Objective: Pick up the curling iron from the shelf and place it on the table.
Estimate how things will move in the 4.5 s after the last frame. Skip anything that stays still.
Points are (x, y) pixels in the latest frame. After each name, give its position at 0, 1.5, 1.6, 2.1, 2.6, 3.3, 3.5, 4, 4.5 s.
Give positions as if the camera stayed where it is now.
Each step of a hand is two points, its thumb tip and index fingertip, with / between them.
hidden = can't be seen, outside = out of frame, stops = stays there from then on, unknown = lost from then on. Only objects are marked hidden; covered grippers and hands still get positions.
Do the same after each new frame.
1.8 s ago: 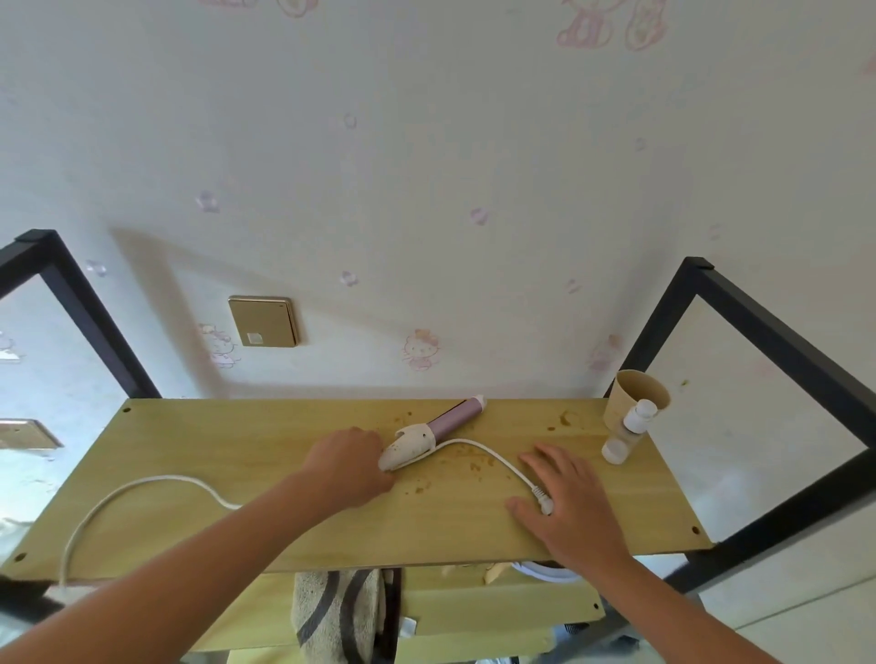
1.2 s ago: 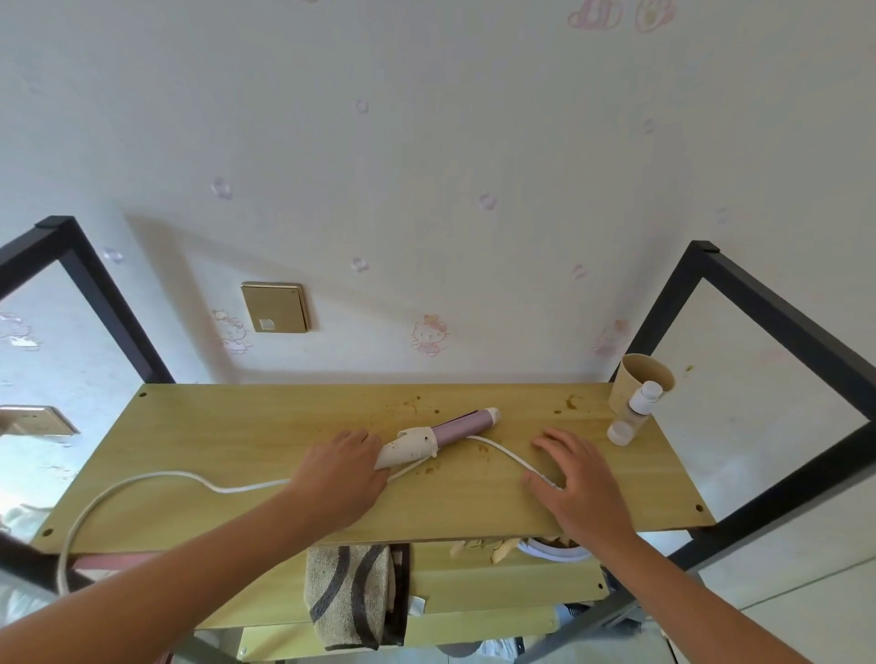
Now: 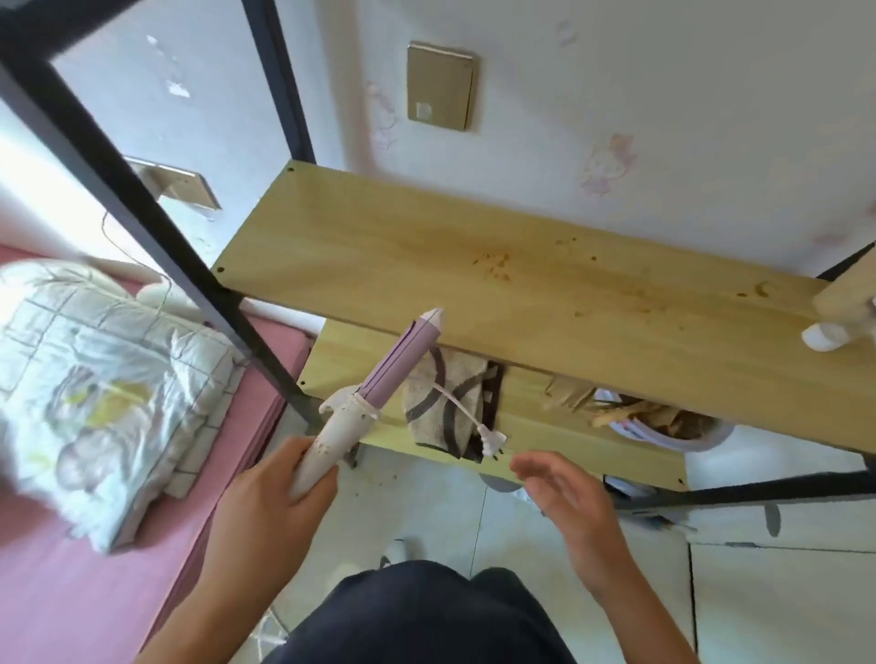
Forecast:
white and purple curling iron: (348, 420) outside outside hidden hidden hidden hidden hidden hidden
left hand: (331, 476)/(328, 467) outside outside unknown
right hand: (527, 482)/(509, 462) outside outside outside unknown

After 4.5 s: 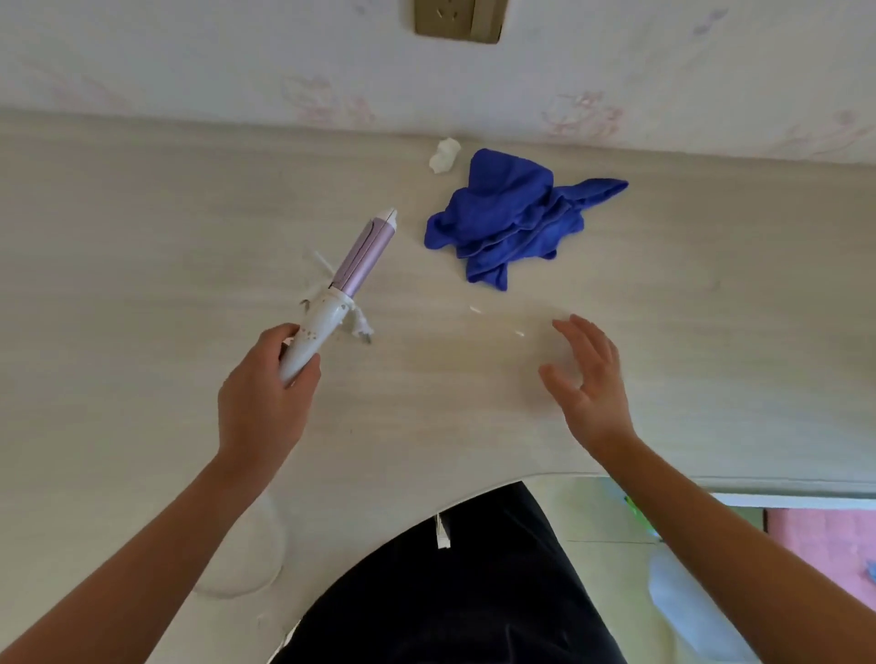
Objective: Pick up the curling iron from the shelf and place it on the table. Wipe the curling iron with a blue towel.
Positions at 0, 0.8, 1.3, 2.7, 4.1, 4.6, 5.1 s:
white and purple curling iron: (324, 314) (349, 321) (348, 338) (304, 258) (355, 263) (364, 274) (351, 269)
blue towel: (509, 215) (509, 215) (509, 215) (478, 318) (454, 315) (453, 327) (444, 331)
left hand: (309, 360)/(300, 339) (330, 351)/(322, 321) (324, 359)/(318, 348) (311, 298)/(298, 306) (336, 293)/(363, 297) (343, 299)/(368, 317) (331, 296)/(352, 322)
right hand: (546, 367)/(553, 325) (521, 376)/(548, 323) (525, 375)/(548, 331) (480, 267)/(484, 259) (364, 268)/(366, 256) (370, 279)/(358, 266) (345, 301)/(332, 290)

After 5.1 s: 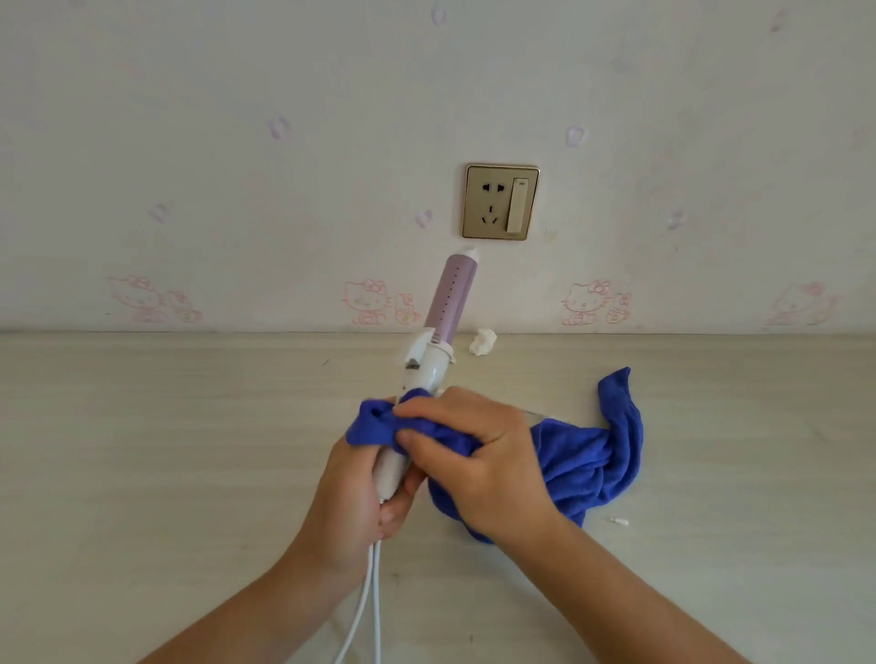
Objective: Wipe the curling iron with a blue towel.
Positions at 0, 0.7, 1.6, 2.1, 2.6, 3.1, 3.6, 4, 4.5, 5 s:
white and purple curling iron: (424, 378) (436, 383) (442, 388) (444, 378) (435, 376) (419, 372) (410, 373) (416, 382) (400, 378) (413, 375)
blue towel: (547, 459) (557, 461) (561, 463) (511, 456) (554, 464) (545, 469) (541, 469) (548, 466) (539, 467) (554, 468)
left hand: (396, 414)/(417, 459) (374, 396)/(444, 432) (433, 421)/(442, 444) (417, 415)/(432, 428) (406, 418)/(411, 459) (398, 412)/(405, 459) (390, 420)/(419, 438) (398, 415)/(422, 468) (379, 403)/(410, 433) (384, 399)/(422, 445)
right hand: (411, 425)/(399, 404) (432, 401)/(418, 382) (443, 396)/(433, 377) (458, 383)/(447, 363) (427, 415)/(416, 393) (406, 434)/(398, 411) (400, 441)/(389, 416) (409, 435)/(401, 411) (392, 453)/(384, 430) (422, 421)/(412, 397)

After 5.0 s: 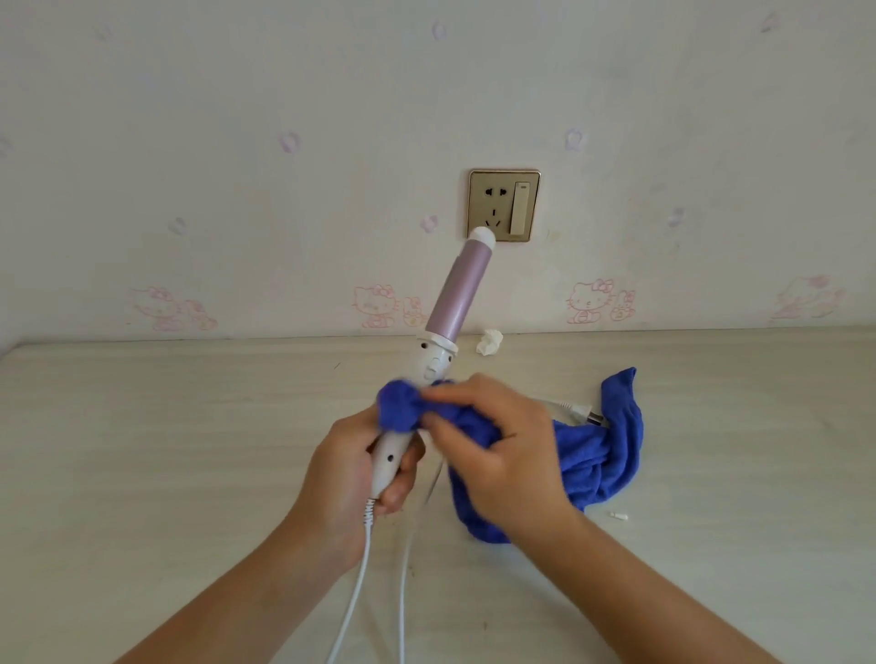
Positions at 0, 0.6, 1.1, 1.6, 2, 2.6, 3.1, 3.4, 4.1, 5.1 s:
white and purple curling iron: (423, 374) (450, 398) (435, 392) (416, 388) (442, 402) (406, 394) (408, 392) (404, 387) (413, 410) (412, 411)
blue towel: (561, 459) (524, 456) (564, 460) (553, 463) (525, 461) (551, 458) (555, 461) (551, 462) (565, 462) (568, 462)
left hand: (396, 397)/(434, 440) (424, 423)/(452, 456) (421, 423)/(447, 442) (399, 415)/(440, 421) (415, 405)/(464, 439) (393, 416)/(415, 450) (406, 415)/(427, 430) (390, 397)/(423, 416) (402, 400)/(449, 423) (398, 390)/(443, 439)
right hand: (433, 417)/(423, 394) (469, 388)/(464, 369) (438, 421)/(433, 402) (416, 457)/(408, 442) (465, 393)/(460, 373) (407, 458)/(397, 441) (422, 433)/(414, 412) (407, 458)/(398, 440) (441, 401)/(433, 383) (449, 397)/(438, 379)

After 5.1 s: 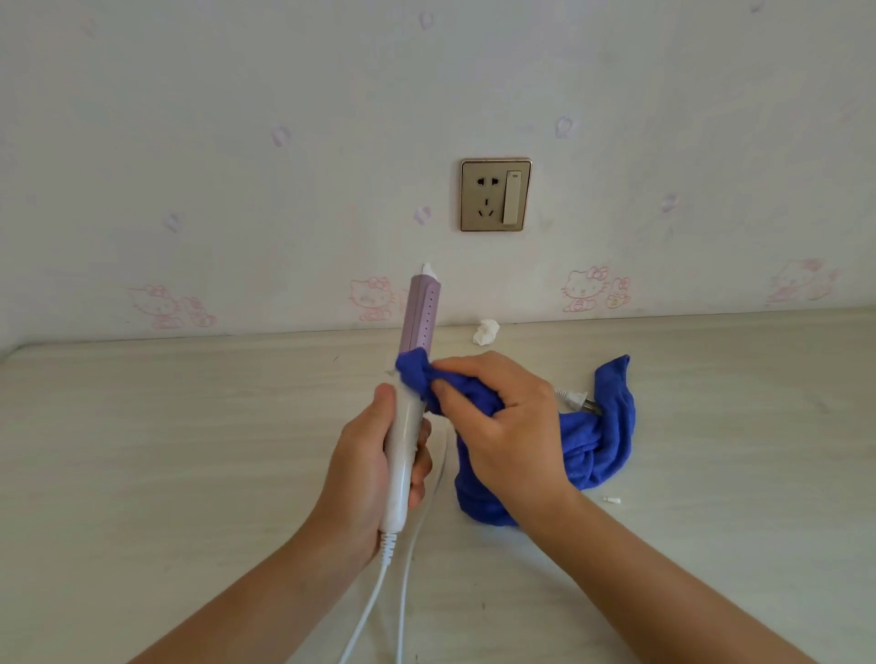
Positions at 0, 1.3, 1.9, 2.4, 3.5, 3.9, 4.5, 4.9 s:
white and purple curling iron: (408, 398) (380, 394) (370, 404) (380, 403) (404, 418) (434, 431) (420, 425) (422, 425)
blue towel: (561, 444) (535, 455) (530, 456) (532, 455) (550, 454) (514, 462) (522, 466) (524, 467)
left hand: (393, 379)/(438, 425) (363, 364)/(413, 395) (340, 373)/(403, 415) (358, 372)/(417, 389) (385, 376)/(439, 406) (410, 387)/(469, 436) (412, 397)/(457, 435) (412, 398)/(447, 434)
right hand: (443, 384)/(432, 367) (391, 461)/(379, 447) (385, 468)/(373, 453) (396, 449)/(380, 436) (428, 415)/(416, 400) (460, 378)/(448, 362) (447, 396)/(435, 379) (444, 395)/(428, 373)

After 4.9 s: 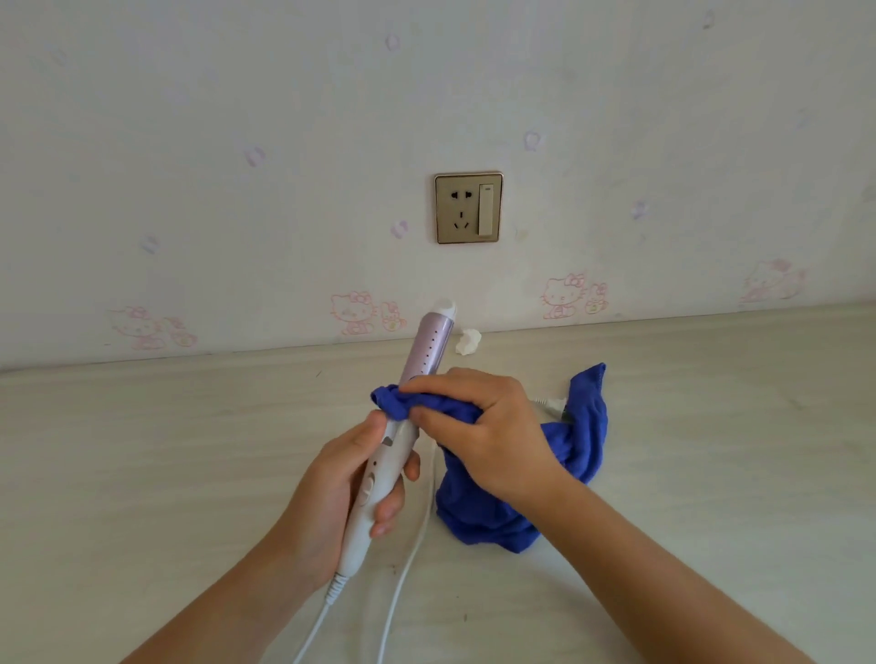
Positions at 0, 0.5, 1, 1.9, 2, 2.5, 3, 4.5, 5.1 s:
white and purple curling iron: (398, 438) (402, 443) (406, 455) (408, 461) (398, 453) (396, 448) (402, 454) (399, 443) (399, 460)
blue towel: (500, 476) (498, 472) (501, 459) (503, 458) (497, 472) (495, 483) (496, 475) (495, 478) (495, 464)
left hand: (386, 412)/(425, 446) (400, 410)/(440, 447) (428, 448)/(418, 480) (437, 484)/(440, 456) (434, 480)/(432, 464) (393, 416)/(442, 450) (401, 425)/(442, 441) (419, 444)/(406, 423) (426, 467)/(399, 427)
right hand: (420, 407)/(402, 386) (437, 391)/(419, 367) (467, 362)/(455, 342) (475, 360)/(465, 332) (441, 394)/(424, 371) (424, 408)/(407, 387) (436, 391)/(420, 369) (435, 407)/(415, 384) (453, 375)/(439, 349)

